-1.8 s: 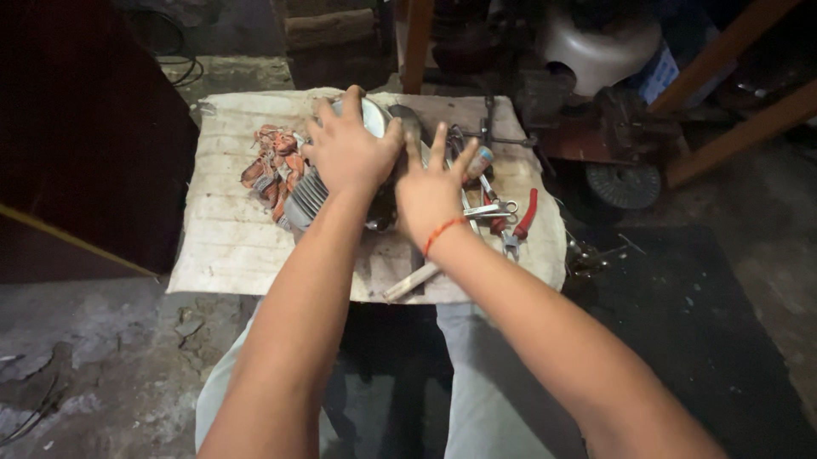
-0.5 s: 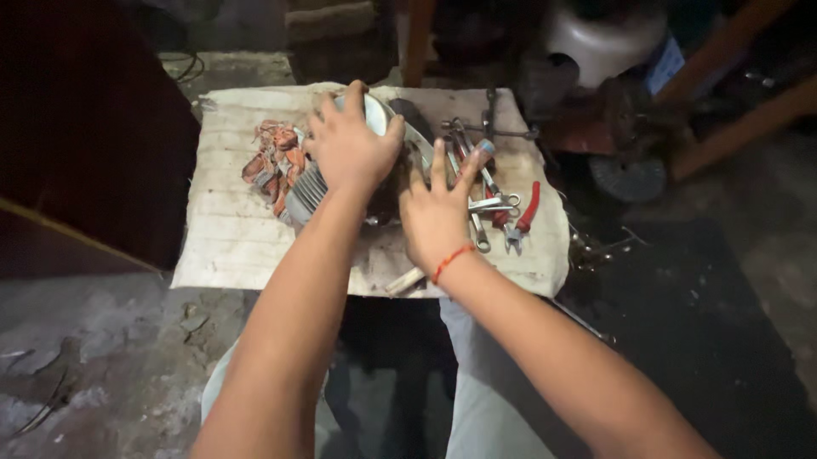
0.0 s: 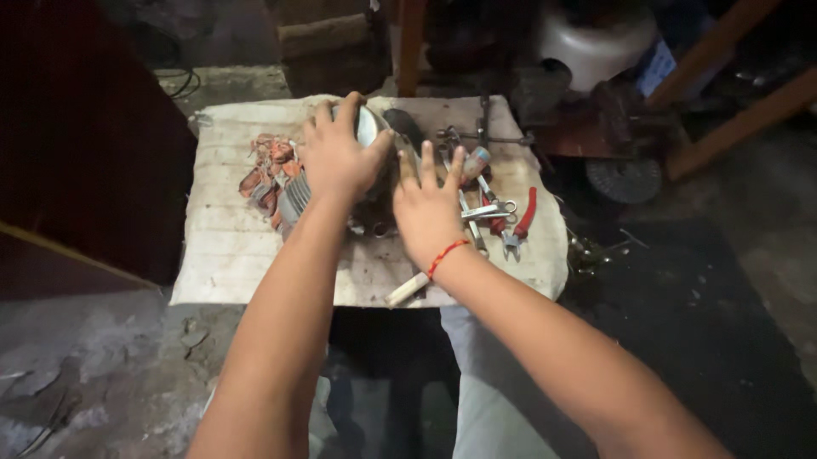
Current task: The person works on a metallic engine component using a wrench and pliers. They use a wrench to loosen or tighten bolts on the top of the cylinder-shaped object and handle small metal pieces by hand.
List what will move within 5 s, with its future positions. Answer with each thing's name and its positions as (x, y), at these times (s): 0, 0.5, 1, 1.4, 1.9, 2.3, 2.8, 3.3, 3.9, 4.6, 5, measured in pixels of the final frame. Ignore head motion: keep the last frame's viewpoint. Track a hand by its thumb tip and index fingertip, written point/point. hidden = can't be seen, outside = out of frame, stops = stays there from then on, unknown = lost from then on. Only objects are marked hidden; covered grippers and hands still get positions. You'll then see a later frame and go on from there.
right hand: (407, 201)/(405, 179) (405, 226)/(402, 197) (393, 243)/(396, 200) (398, 207)/(398, 176) (391, 214)/(398, 201) (441, 171)/(433, 159) (406, 166)/(407, 150) (396, 158)/(401, 136) (407, 146)/(417, 134) (398, 155)/(403, 128) (395, 158)/(399, 146)

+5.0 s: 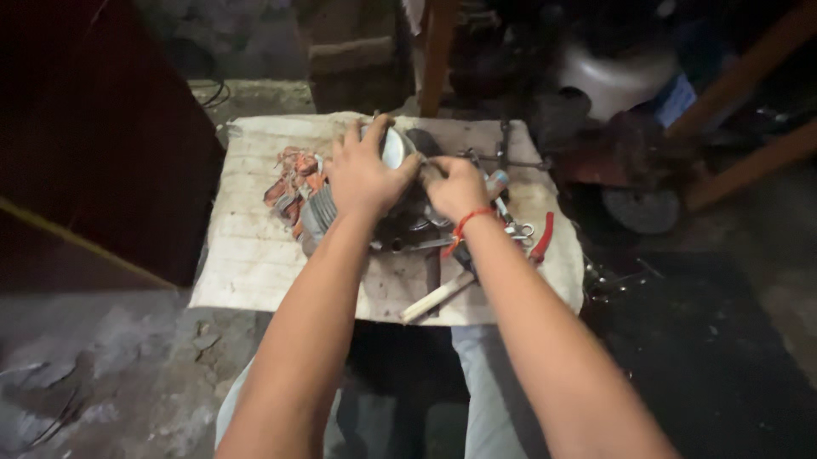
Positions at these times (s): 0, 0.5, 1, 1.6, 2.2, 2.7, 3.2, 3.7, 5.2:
left hand: (417, 161)/(384, 115) (409, 166)/(381, 116) (414, 165)/(374, 113) (410, 169)/(374, 117) (401, 162)/(372, 113) (404, 161)/(361, 118) (402, 160)/(358, 116) (401, 154)/(348, 115) (408, 170)/(353, 117)
right hand: (421, 173)/(425, 161) (389, 137)/(394, 125) (394, 132)/(403, 126) (396, 129)/(406, 126) (391, 144)/(401, 139) (383, 140)/(393, 131) (381, 135)/(383, 130) (376, 128)/(378, 124) (410, 161)/(417, 155)

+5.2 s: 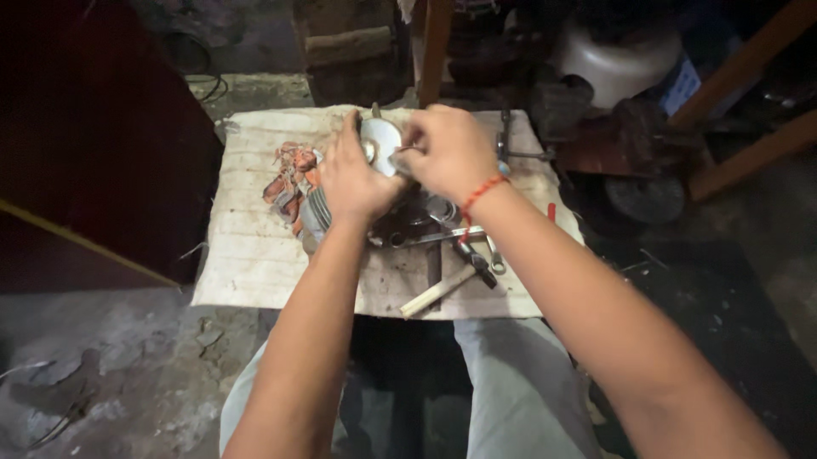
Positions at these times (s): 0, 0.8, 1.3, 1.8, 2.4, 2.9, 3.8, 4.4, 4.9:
left hand: (406, 165)/(349, 112) (415, 169)/(352, 109) (412, 171)/(350, 111) (411, 167)/(348, 108) (411, 166)/(367, 104) (412, 146)/(373, 110) (410, 148)/(376, 115) (410, 144)/(377, 112) (415, 139)/(377, 110)
right hand: (407, 156)/(414, 150) (423, 192)/(424, 167) (422, 174)/(442, 142) (422, 162)/(447, 137) (424, 179)/(415, 142) (423, 190)/(415, 144) (424, 195)/(417, 160) (429, 178)/(418, 144) (426, 162)/(409, 124)

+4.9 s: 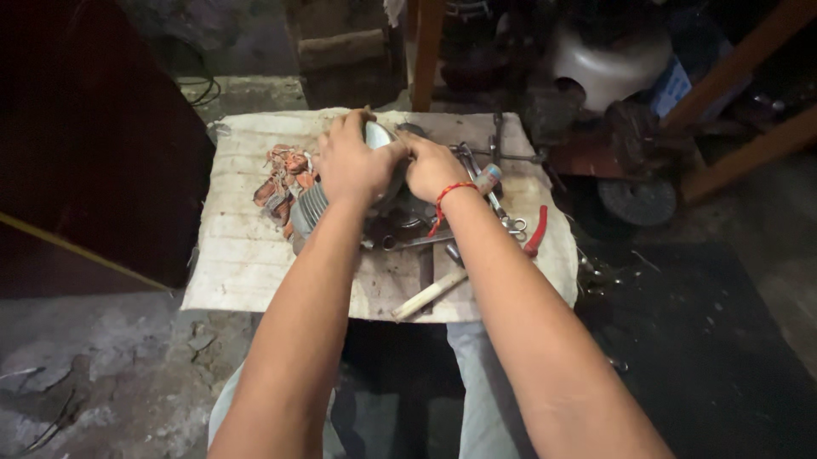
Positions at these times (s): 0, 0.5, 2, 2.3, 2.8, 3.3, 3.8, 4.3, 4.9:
right hand: (417, 166)/(399, 129) (414, 164)/(397, 128) (415, 166)/(412, 144) (418, 177)/(421, 154) (426, 180)/(415, 164) (425, 176)/(426, 178) (411, 155)/(418, 150) (424, 178)/(432, 178) (423, 175)/(431, 176)

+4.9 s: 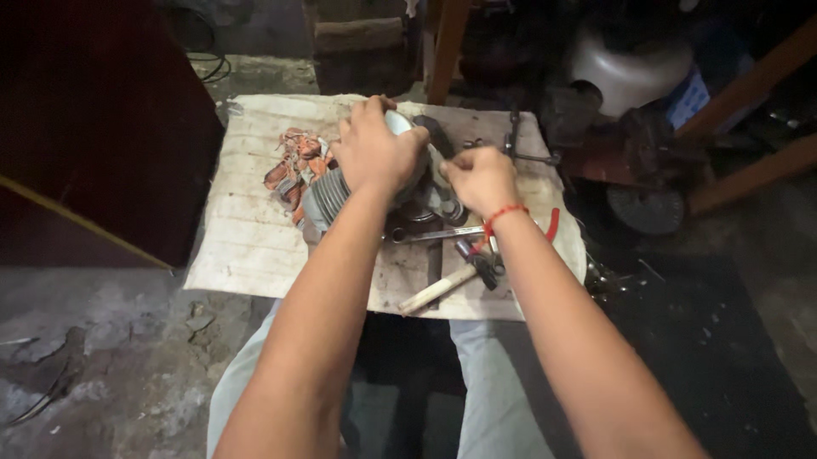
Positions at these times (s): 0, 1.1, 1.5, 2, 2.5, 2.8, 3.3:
right hand: (442, 165)/(450, 166) (447, 161)/(455, 164) (444, 163)/(452, 166) (445, 165)/(453, 169) (433, 137)/(438, 136) (429, 135)/(431, 126) (454, 183)/(465, 184)

